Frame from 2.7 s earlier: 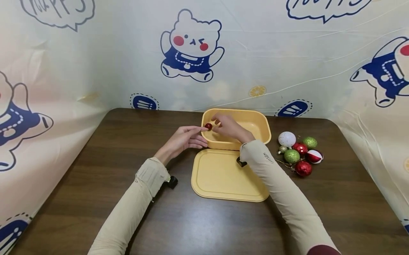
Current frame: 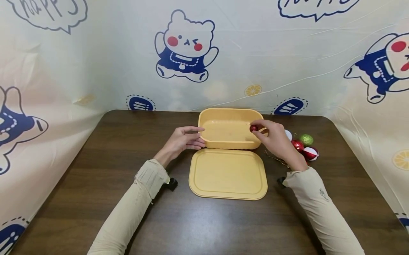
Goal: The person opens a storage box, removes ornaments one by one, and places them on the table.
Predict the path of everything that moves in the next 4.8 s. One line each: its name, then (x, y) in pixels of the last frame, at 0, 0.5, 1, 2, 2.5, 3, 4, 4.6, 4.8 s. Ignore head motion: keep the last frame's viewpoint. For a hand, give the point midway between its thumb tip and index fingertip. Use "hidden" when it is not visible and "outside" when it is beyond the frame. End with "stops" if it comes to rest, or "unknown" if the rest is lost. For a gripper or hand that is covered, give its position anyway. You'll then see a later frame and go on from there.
small dark red ball ornament: (254, 129) (283, 132) (304, 135) (320, 148) hidden hidden (317, 152) stops
right hand: (246, 129) (277, 132) (297, 135) (315, 147) (313, 149) (311, 140) (224, 140) (201, 139) (201, 138)

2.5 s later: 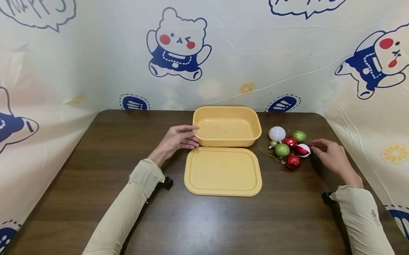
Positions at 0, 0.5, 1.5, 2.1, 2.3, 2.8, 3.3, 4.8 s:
small gold ball ornament: hidden hidden hidden hidden hidden (208, 131) (214, 129) (293, 144)
right hand: (306, 145) (303, 136) (218, 138) (195, 138) (196, 137) (205, 128) (209, 128) (287, 143)

